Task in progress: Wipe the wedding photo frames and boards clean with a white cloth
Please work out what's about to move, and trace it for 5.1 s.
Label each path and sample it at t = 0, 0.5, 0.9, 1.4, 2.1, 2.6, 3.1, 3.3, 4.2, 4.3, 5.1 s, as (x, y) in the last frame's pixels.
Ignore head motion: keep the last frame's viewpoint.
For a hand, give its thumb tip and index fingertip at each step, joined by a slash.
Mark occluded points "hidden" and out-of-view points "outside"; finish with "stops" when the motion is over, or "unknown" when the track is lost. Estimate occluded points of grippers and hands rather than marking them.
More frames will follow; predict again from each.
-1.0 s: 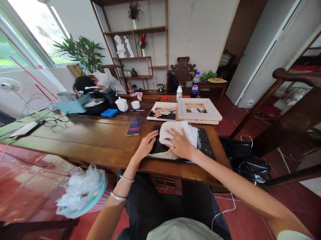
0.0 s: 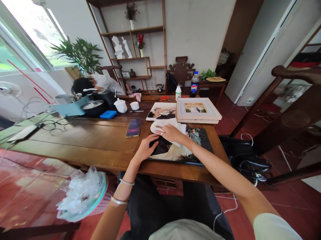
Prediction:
white cloth: (168, 128) (201, 136) (185, 150) (194, 143) (197, 132) (190, 142) (195, 142) (187, 159) (192, 153) (191, 144) (186, 134)
right hand: (157, 131)/(156, 127) (194, 141)/(191, 137) (186, 171)/(179, 167) (194, 162)/(185, 158) (194, 141)/(188, 138) (192, 156)/(183, 155) (197, 159)/(185, 156) (195, 180)/(180, 178) (198, 173)/(187, 170) (193, 161)/(184, 158) (183, 146)/(174, 141)

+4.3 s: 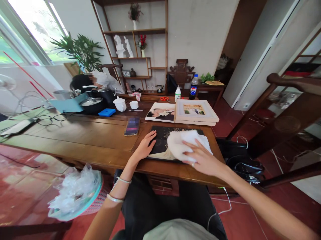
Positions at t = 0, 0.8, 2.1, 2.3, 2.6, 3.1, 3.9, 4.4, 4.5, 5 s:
white cloth: (188, 145) (184, 135) (173, 130) (193, 134) (197, 134) (186, 149) (193, 138) (194, 132) (195, 133) (189, 134)
right hand: (189, 160)/(181, 158) (180, 146)/(172, 141) (166, 135)/(163, 130) (187, 138)/(185, 134) (192, 140)/(188, 136) (187, 167)/(178, 163) (189, 150)/(182, 146) (188, 138)/(184, 135) (189, 142)/(183, 139) (185, 144)/(180, 140)

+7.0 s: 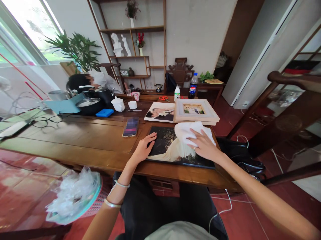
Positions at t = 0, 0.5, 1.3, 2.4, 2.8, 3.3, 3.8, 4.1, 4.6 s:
white cloth: (194, 135) (189, 147) (180, 140) (168, 148) (184, 142) (168, 129) (196, 144) (189, 151) (193, 137)
right hand: (192, 145)/(186, 141) (195, 165)/(183, 161) (183, 156)/(170, 150) (164, 167)/(154, 158) (181, 154)/(173, 150) (160, 134)/(157, 128) (195, 159)/(188, 157) (193, 170)/(188, 166) (191, 149)/(186, 146)

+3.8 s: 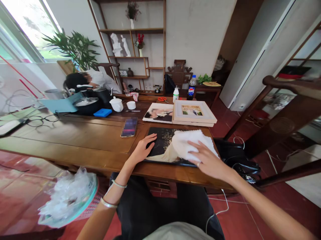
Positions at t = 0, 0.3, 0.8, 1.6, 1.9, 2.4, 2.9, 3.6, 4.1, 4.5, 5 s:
white cloth: (194, 145) (187, 151) (191, 137) (193, 132) (190, 162) (191, 131) (183, 150) (178, 153) (182, 137) (182, 142) (169, 152)
right hand: (193, 159)/(186, 157) (190, 170)/(186, 166) (189, 149)/(184, 147) (189, 141)/(185, 137) (200, 183)/(189, 183) (186, 140)/(182, 136) (191, 168)/(178, 165) (184, 171)/(171, 167) (183, 152)/(172, 145) (184, 157)/(172, 150) (167, 173)/(157, 165)

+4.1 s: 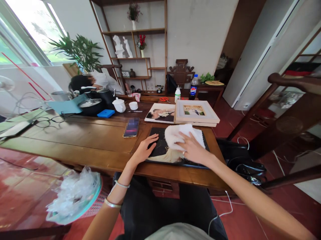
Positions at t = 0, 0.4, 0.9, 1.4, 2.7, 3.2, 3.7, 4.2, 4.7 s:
white cloth: (184, 137) (183, 142) (171, 153) (188, 138) (192, 144) (194, 144) (194, 134) (195, 161) (192, 131)
right hand: (185, 152)/(174, 146) (186, 158)/(174, 150) (168, 174)/(159, 166) (183, 144)/(179, 138) (192, 158)/(187, 154) (200, 162)/(187, 157) (193, 144)/(188, 140) (206, 183)/(189, 178) (188, 140)/(183, 136)

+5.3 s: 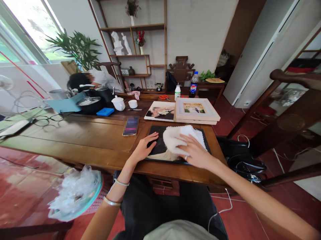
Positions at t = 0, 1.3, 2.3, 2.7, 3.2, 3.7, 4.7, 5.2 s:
white cloth: (184, 139) (176, 145) (171, 152) (176, 130) (186, 131) (189, 153) (187, 144) (191, 142)
right hand: (186, 155)/(175, 148) (168, 163)/(163, 155) (171, 172)/(163, 167) (168, 132)/(165, 127) (181, 134)/(178, 129) (192, 172)/(185, 166) (188, 159)/(181, 155) (189, 158)/(183, 155)

